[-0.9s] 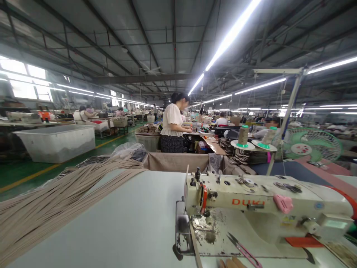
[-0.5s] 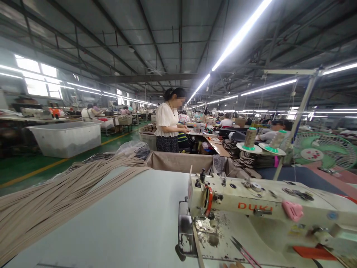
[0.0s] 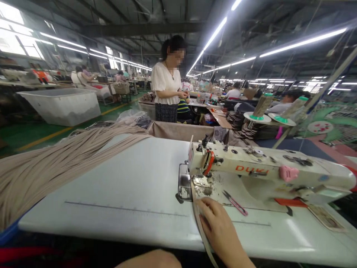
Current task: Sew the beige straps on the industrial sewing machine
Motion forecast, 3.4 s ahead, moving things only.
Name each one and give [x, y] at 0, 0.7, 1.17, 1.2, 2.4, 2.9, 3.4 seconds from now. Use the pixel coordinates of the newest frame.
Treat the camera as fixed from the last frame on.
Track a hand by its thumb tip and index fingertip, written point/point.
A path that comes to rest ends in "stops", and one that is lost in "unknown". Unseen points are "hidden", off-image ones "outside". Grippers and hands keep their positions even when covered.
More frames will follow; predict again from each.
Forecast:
beige strap: [200, 227] [202, 232] [200, 225] [200, 225] [197, 211] [195, 196] [193, 190]
right hand: [202, 212]/[197, 202] [192, 217]/[190, 198] [193, 217]/[191, 198] [193, 217]/[191, 198] [196, 214]/[193, 200] [199, 213]/[193, 200] [199, 213]/[193, 200]

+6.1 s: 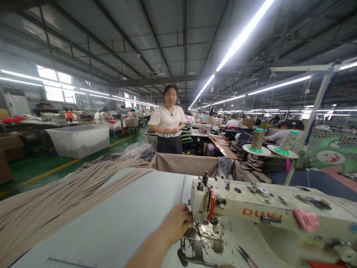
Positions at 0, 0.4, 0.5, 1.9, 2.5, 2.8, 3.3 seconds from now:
pink thread snips: [248, 258] [248, 258] [248, 258] [248, 258] [254, 265] outside outside
beige strap: [184, 190] [181, 193] [180, 192] [174, 225] [163, 240] [151, 252] [147, 253]
left hand: [192, 224]/[195, 222] [191, 225]/[193, 226] [191, 227]/[193, 228] [204, 260]/[202, 248] outside/[199, 246] [194, 266]/[200, 245] outside/[204, 256]

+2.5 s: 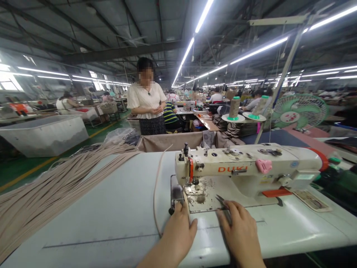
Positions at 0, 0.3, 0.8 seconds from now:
pink thread snips: [224, 203] [230, 208] [267, 233]
beige strap: [155, 205] [146, 215] [142, 217]
left hand: [193, 218]/[187, 202] [183, 215]/[188, 200] [184, 219]/[191, 207]
right hand: [220, 210]/[223, 202] [232, 210]/[230, 208] [269, 229]/[260, 229]

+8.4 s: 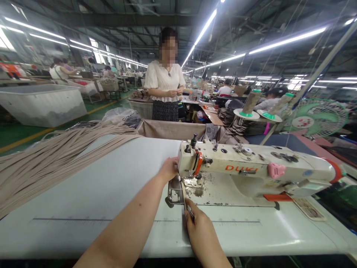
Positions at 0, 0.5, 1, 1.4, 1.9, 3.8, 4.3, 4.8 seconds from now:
pink thread snips: [191, 213] [190, 210] [194, 210] [170, 214] [161, 202] hidden hidden [186, 217]
beige strap: hidden [178, 174] [164, 169] [150, 164] [138, 167] hidden hidden hidden
beige strap: [185, 201] [185, 198] [186, 206] [182, 202] [180, 187] hidden hidden [184, 197]
right hand: [188, 210]/[184, 198] [188, 207]/[184, 196] [194, 211]/[191, 199] [170, 213]/[166, 216] [162, 195]/[158, 205] unknown

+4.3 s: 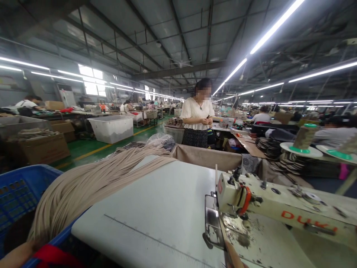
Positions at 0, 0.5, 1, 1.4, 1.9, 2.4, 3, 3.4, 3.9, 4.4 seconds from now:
beige strap: hidden [225, 243] [226, 250] outside outside outside [227, 253] [226, 241] [223, 229] hidden

